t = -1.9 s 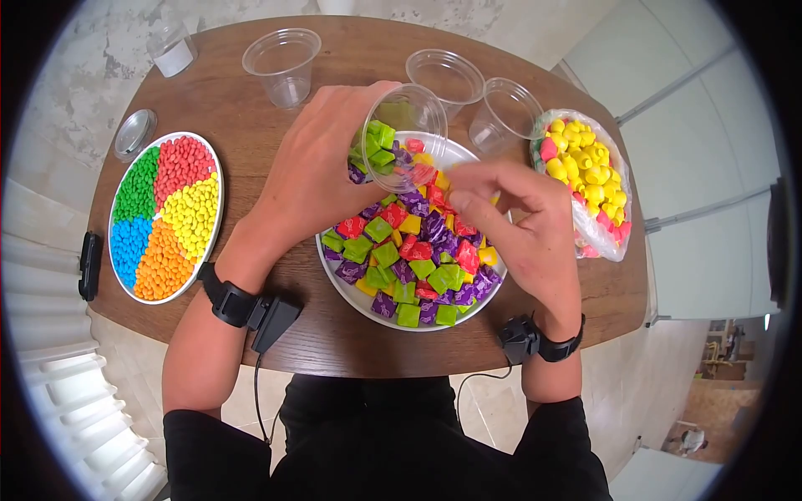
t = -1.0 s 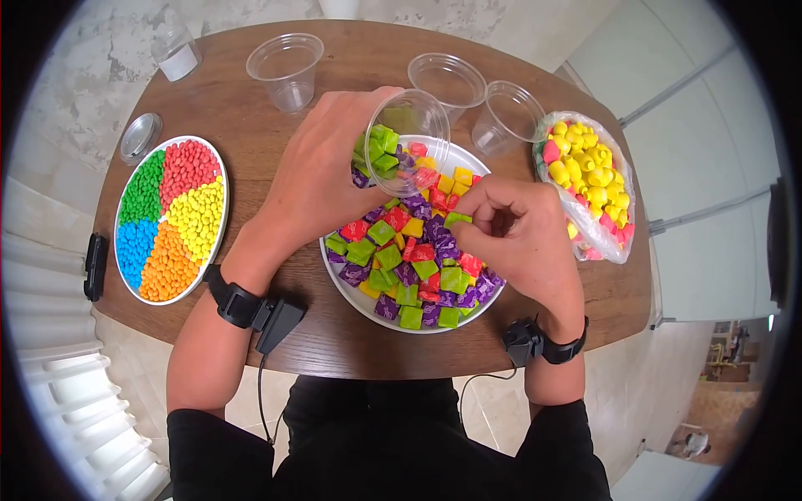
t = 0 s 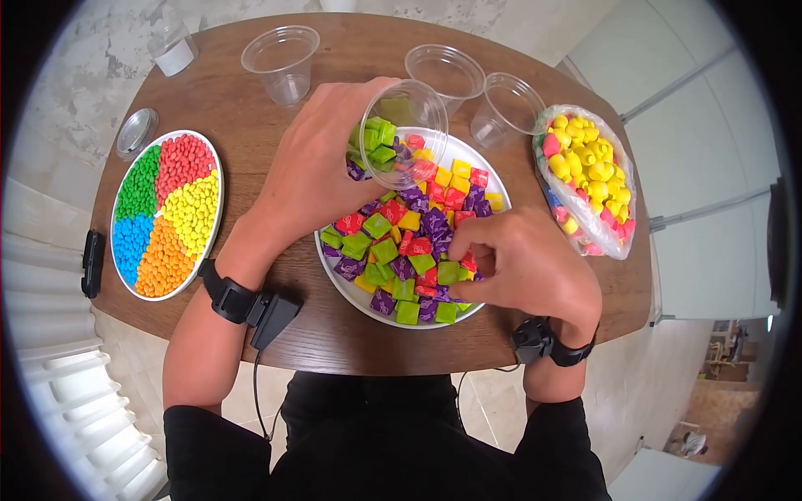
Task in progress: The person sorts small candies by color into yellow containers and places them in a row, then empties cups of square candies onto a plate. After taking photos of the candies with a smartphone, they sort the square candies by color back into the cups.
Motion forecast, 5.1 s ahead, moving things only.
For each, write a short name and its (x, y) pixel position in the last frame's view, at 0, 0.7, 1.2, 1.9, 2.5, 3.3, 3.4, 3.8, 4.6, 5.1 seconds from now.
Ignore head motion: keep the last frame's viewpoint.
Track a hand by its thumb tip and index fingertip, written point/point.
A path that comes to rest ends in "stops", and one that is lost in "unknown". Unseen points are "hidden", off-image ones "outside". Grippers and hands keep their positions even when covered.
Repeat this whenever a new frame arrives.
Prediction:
clear plastic cup with green candies: (396, 137) (395, 137) (393, 138) (394, 133) (376, 134) (391, 122) (392, 121) (399, 115) (385, 126) (388, 126)
left hand: (391, 169)/(401, 83) (386, 172)/(395, 85) (385, 171)/(396, 82) (391, 171)/(395, 81) (386, 167)/(371, 81) (357, 141)/(338, 88) (377, 141)/(353, 72) (417, 152)/(383, 70) (396, 172)/(364, 81) (405, 175)/(372, 93)
right hand: (466, 278)/(468, 261) (460, 251)/(468, 246) (461, 199)/(459, 188) (459, 283)/(484, 272) (393, 135)/(402, 121) (362, 158)/(377, 128) (407, 187)/(421, 163) (444, 186)/(456, 188) (436, 264)/(433, 248) (427, 263)/(427, 247)

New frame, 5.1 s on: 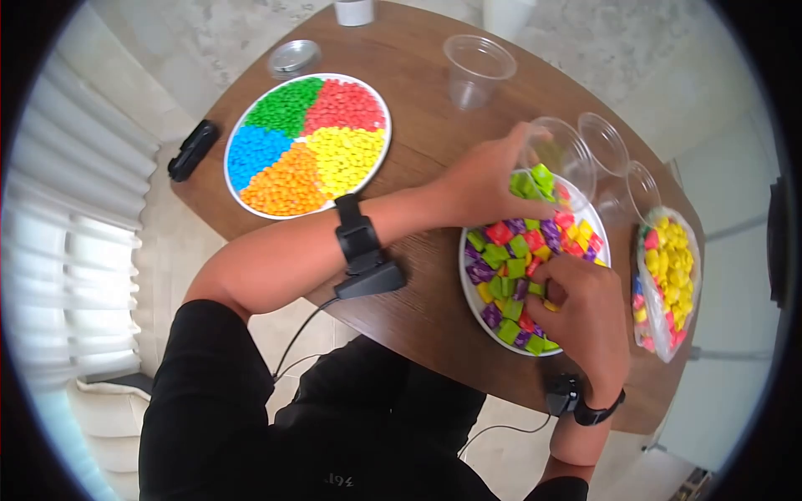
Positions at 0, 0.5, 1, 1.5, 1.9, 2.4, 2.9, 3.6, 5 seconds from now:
clear plastic cup with green candies: (549, 169) (549, 168) (547, 170) (548, 176) (568, 216) (551, 170) (552, 170) (551, 175) (544, 169)
green square candy: (536, 289) (536, 285) (547, 279) (558, 273) (594, 229) hidden hidden hidden hidden
left hand: (549, 216)/(543, 135) (546, 220)/(540, 136) (539, 219)/(541, 141) (537, 226)/(543, 150) (546, 245)/(571, 169) (542, 218)/(554, 135) (547, 217)/(546, 134) (539, 220)/(552, 136) (528, 209)/(546, 131)
right hand: (539, 297)/(545, 283) (538, 297)/(546, 281) (539, 291)/(543, 281) (565, 268)/(567, 264) (602, 236)/(603, 222) (577, 244)/(579, 242) (517, 302)/(538, 304) (547, 281)/(567, 293) (527, 258)/(532, 251)

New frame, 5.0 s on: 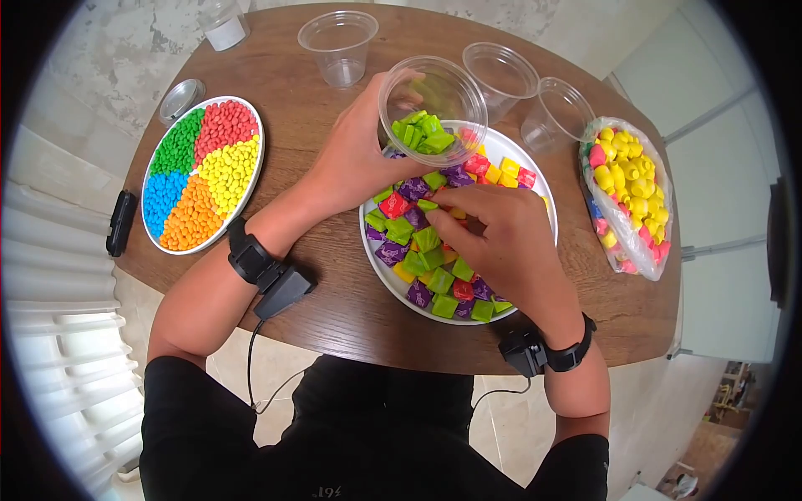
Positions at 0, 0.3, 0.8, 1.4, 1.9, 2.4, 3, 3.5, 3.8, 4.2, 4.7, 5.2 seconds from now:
clear plastic cup with green candies: (430, 115) (436, 126) (434, 118) (435, 120) (445, 134) (388, 79) (436, 123) (443, 132) (436, 120) stops
green square candy: (427, 205) (471, 187) (444, 124) (446, 126) (454, 137) hidden hidden hidden hidden hidden hidden hidden
green square candy: hidden hidden hidden hidden hidden hidden hidden hidden hidden (440, 268) (465, 189) hidden
left hand: (428, 164)/(419, 74) (431, 170)/(428, 79) (431, 166)/(421, 76) (434, 168)/(423, 80) (438, 178)/(441, 84) (426, 113)/(390, 55) (436, 168)/(423, 83) (440, 178)/(434, 91) (434, 169)/(425, 84) stops
right hand: (433, 219)/(440, 209) (469, 194)/(477, 192) (430, 231)/(440, 220) (440, 241)/(445, 228) (481, 175)/(481, 151) (432, 253)/(438, 239) (435, 265)/(449, 251) (484, 178)/(484, 163) (430, 261)/(442, 249) (422, 277)/(437, 265) (474, 197)/(482, 193) (481, 198)/(490, 184)

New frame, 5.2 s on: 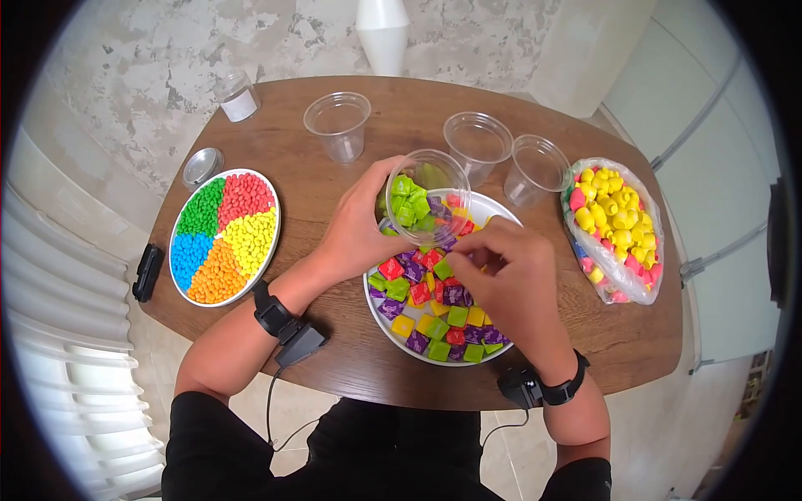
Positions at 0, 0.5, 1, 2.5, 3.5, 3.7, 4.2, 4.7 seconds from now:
clear plastic cup with green candies: (422, 198) (422, 198) (425, 199) (428, 202) (426, 202) (428, 203) (424, 196) (410, 175)
green square candy: hidden hidden hidden hidden (453, 319) (462, 291) hidden hidden
left hand: (425, 237)/(411, 162) (425, 238)/(412, 164) (425, 241)/(416, 165) (429, 239)/(415, 163) (427, 241)/(415, 165) (425, 240)/(414, 162) (425, 235)/(412, 163) (422, 218)/(395, 151)
right hand: (460, 257)/(466, 245) (449, 282)/(457, 273) (464, 240)/(466, 225) (454, 326)/(466, 315) (451, 325)/(464, 315) (454, 304)/(466, 291) (423, 274)/(419, 261) (406, 302)/(397, 275)

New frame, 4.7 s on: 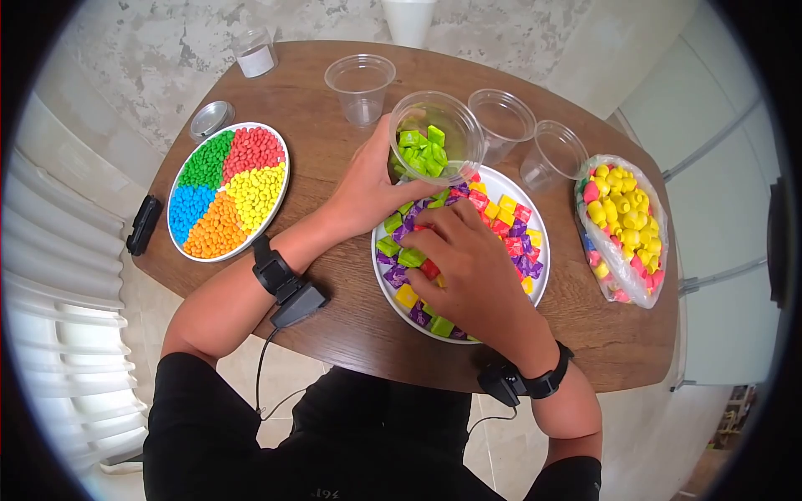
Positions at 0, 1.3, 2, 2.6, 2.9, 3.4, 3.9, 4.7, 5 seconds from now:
clear plastic cup with green candies: (432, 142) (449, 172) (449, 171) (443, 160) stops
left hand: (440, 187)/(419, 116) (443, 212)/(441, 132) (439, 211)/(440, 132) (438, 204)/(433, 125) (441, 204)/(435, 126) (443, 203)/(435, 126) (446, 204)/(439, 129) (443, 211)/(437, 129) (443, 212)/(435, 128)
right hand: (415, 271)/(409, 242) (484, 203)/(492, 178) (460, 223)/(469, 199) (402, 289)/(394, 264) (410, 286)/(409, 276) (433, 276)/(424, 263) (433, 282)/(435, 261) (439, 299)/(444, 275) (443, 295)/(455, 277)

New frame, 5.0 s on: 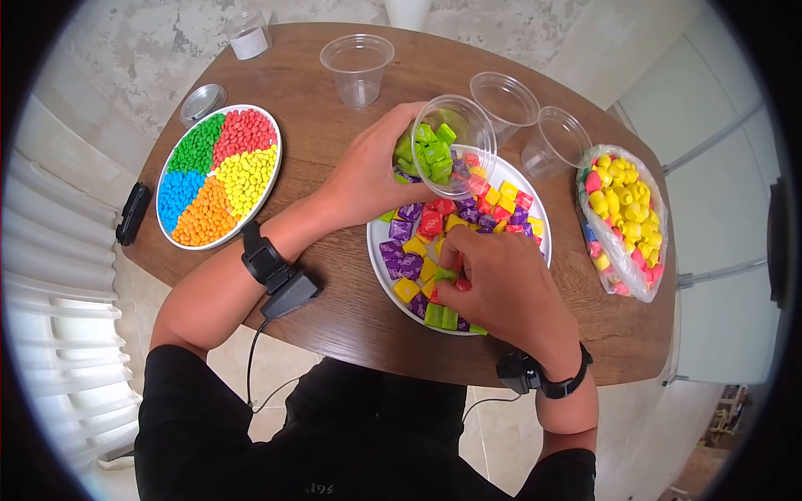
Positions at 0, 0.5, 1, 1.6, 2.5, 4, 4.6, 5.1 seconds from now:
clear plastic cup with green candies: (446, 147) (446, 147) (446, 148) (448, 149) (424, 113) (438, 131) (428, 113) (425, 110)
green square candy: (445, 274) (448, 271) (453, 245) (459, 206) hidden hidden hidden hidden
left hand: (442, 197)/(436, 110) (444, 197)/(438, 111) (442, 195)/(439, 115) (441, 190)/(440, 113) (438, 156)/(411, 91) (442, 177)/(425, 102) (438, 159)/(415, 94) (438, 155)/(412, 91)
right hand: (442, 284)/(455, 266) (444, 279)/(454, 267) (446, 274)/(448, 261) (476, 219)/(465, 203) (401, 258)/(397, 237) unknown

